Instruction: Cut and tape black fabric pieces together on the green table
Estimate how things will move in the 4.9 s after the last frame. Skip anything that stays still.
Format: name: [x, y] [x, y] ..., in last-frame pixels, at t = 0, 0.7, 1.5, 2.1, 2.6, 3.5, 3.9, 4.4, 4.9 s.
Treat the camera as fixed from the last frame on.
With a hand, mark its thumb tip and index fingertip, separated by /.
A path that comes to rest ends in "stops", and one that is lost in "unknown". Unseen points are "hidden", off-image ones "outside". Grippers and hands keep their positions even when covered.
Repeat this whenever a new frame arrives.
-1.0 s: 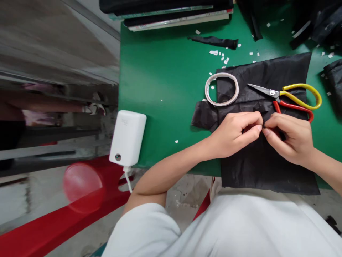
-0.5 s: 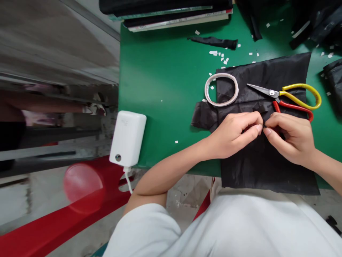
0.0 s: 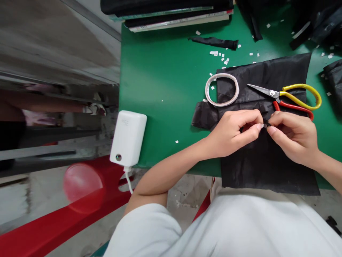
small black fabric strip: [266, 124] [270, 121] [272, 123] [270, 120] [268, 120] [267, 122] [267, 120] [286, 131] hidden
small white tape backing scrap: [265, 126] [252, 108] hidden hidden hidden hidden hidden [257, 117] [257, 117]
left hand: [263, 127]/[255, 135] [244, 109]/[257, 108] [267, 135]/[272, 135] [273, 127]/[257, 130] [275, 129]/[258, 129] [267, 130]/[258, 135] [271, 127]/[258, 132] [264, 114]/[253, 119] [252, 110]/[252, 113]
right hand: [267, 128]/[272, 137] [273, 120]/[275, 128] [275, 113]/[280, 123] [271, 120]/[273, 127] [270, 122]/[273, 129] [266, 123]/[272, 131] [268, 119]/[272, 130] [287, 108]/[273, 118] [289, 105]/[286, 102]

